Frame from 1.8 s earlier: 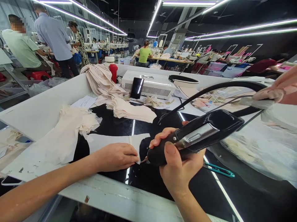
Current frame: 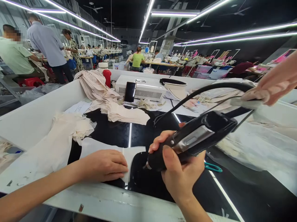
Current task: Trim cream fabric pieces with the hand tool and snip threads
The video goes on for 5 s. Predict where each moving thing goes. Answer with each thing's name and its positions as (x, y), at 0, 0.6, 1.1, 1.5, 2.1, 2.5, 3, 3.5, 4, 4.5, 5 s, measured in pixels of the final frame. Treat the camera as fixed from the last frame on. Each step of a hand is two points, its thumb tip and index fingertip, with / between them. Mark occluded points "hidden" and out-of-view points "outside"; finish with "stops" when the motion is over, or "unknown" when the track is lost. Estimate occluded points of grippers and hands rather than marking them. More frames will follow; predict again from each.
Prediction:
black corded hot cutting tool: (190, 139) (186, 122) (178, 124) (192, 130) (185, 122) (179, 120) (179, 120) (179, 120) (178, 120) (184, 125) (182, 126)
left hand: (125, 173)/(129, 174) (139, 153)/(142, 153) (137, 154)/(141, 152) (136, 155)/(138, 155) (134, 156)/(138, 155) (135, 156)/(138, 155) (136, 156)/(138, 156) (135, 156)/(138, 157) (135, 155)/(138, 157) (134, 156)/(137, 157) (134, 156)/(136, 159)
right hand: (161, 140)/(176, 133) (164, 121)/(178, 120) (157, 126)/(170, 124) (167, 131)/(182, 128) (163, 123)/(178, 121) (158, 121)/(173, 120) (158, 123)/(173, 120) (158, 123)/(172, 121) (158, 123)/(172, 121) (160, 126)/(175, 123) (159, 129)/(173, 124)

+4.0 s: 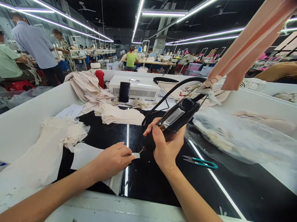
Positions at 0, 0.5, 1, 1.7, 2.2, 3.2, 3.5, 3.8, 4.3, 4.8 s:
black corded hot cutting tool: (172, 120) (177, 124) (176, 126) (176, 123) (174, 125) (160, 121) (168, 123) (167, 122) (166, 126) (172, 129)
left hand: (131, 158)/(134, 159) (130, 158)/(134, 160) (130, 159)/(133, 162) (129, 158)/(132, 162) (128, 159)/(131, 162) stops
right hand: (151, 124)/(165, 121) (154, 127)/(168, 123) (153, 130)/(167, 124) (153, 126)/(167, 124) (151, 127)/(166, 123) (144, 124)/(156, 120) (148, 125)/(162, 121) (148, 125)/(161, 122) (145, 129)/(156, 126) (150, 130)/(162, 126)

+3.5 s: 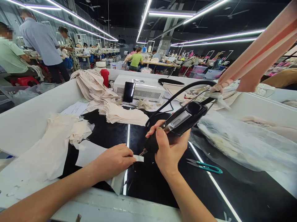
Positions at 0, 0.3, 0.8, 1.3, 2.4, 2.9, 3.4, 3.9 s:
black corded hot cutting tool: (176, 125) (176, 125) (174, 129) (180, 131) (181, 141) (180, 143) (179, 145) (170, 128)
left hand: (132, 159)/(134, 163) (132, 159)/(134, 162) (133, 159)/(134, 163) (132, 160)/(133, 163) (118, 156)/(126, 160) (119, 156)/(121, 163) (127, 189)/(132, 164) (127, 190)/(132, 165)
right hand: (155, 126)/(169, 124) (156, 126)/(168, 124) (152, 131)/(164, 128) (157, 131)/(170, 128) (154, 141)/(171, 139) (151, 143)/(170, 137) (150, 144)/(170, 138) (147, 129)/(162, 126)

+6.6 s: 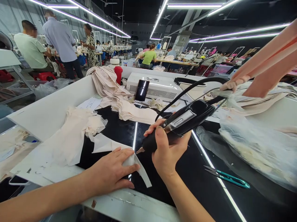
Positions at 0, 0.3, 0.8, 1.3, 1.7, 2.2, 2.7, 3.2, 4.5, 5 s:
black corded hot cutting tool: (179, 125) (181, 124) (174, 123) (181, 124) (191, 129) (213, 142) (212, 143) (217, 147) (203, 141) (198, 140)
cream fabric piece: (118, 152) (118, 152) (119, 150) (119, 151) (125, 152) (126, 164) (122, 163) stops
left hand: (133, 187)/(139, 166) (133, 188)/(139, 167) (134, 190)/(139, 167) (130, 162)/(138, 154) (125, 154)/(126, 152) (124, 152)/(125, 157) (143, 172)/(145, 177) (140, 168)/(146, 171) (134, 176)/(144, 176) (133, 176)/(145, 176)
right hand: (154, 125)/(170, 124) (155, 125)/(171, 123) (154, 124)/(167, 124) (161, 121)/(171, 122) (169, 124)/(179, 126) (181, 140)/(197, 140) (175, 142)/(197, 140) (176, 146)/(200, 143) (171, 141)/(187, 138) (166, 139)/(183, 134)

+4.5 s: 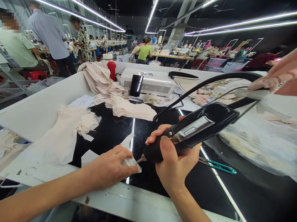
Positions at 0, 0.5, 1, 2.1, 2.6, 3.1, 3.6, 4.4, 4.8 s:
black corded hot cutting tool: (191, 131) (186, 131) (179, 127) (186, 135) (187, 136) (187, 135) (184, 134) (179, 127) (179, 129)
cream fabric piece: (116, 159) (116, 159) (120, 158) (119, 166) (119, 172) (119, 171) (118, 171) (118, 171) (121, 173)
left hand: (128, 170)/(139, 170) (128, 170)/(140, 169) (134, 172)/(141, 169) (130, 171)/(132, 162) (125, 169)/(130, 164) (125, 169)/(129, 165) (124, 169)/(133, 165) stops
right hand: (160, 134)/(176, 129) (156, 132)/(173, 126) (152, 126)/(167, 121) (157, 133)/(175, 124) (155, 137)/(173, 131) (155, 136)/(173, 131) (153, 136)/(172, 130) (151, 127)/(167, 124) (151, 130)/(166, 127)

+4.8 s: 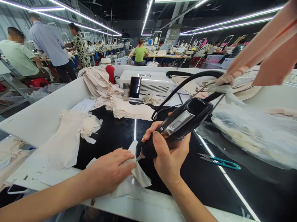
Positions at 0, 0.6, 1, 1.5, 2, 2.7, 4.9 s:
black corded hot cutting tool: (177, 127) (187, 132) (186, 132) (186, 134) (184, 133) (170, 125) hidden
left hand: (127, 168)/(136, 165) (122, 148)/(134, 155) (121, 150)/(133, 156) (117, 153)/(132, 162) (118, 155)/(135, 164) (118, 155)/(135, 164) (136, 162)/(134, 157)
right hand: (151, 130)/(165, 126) (153, 135)/(169, 130) (153, 136)/(170, 130) (153, 136)/(169, 131) (154, 135)/(172, 127) (150, 127)/(165, 124) unknown

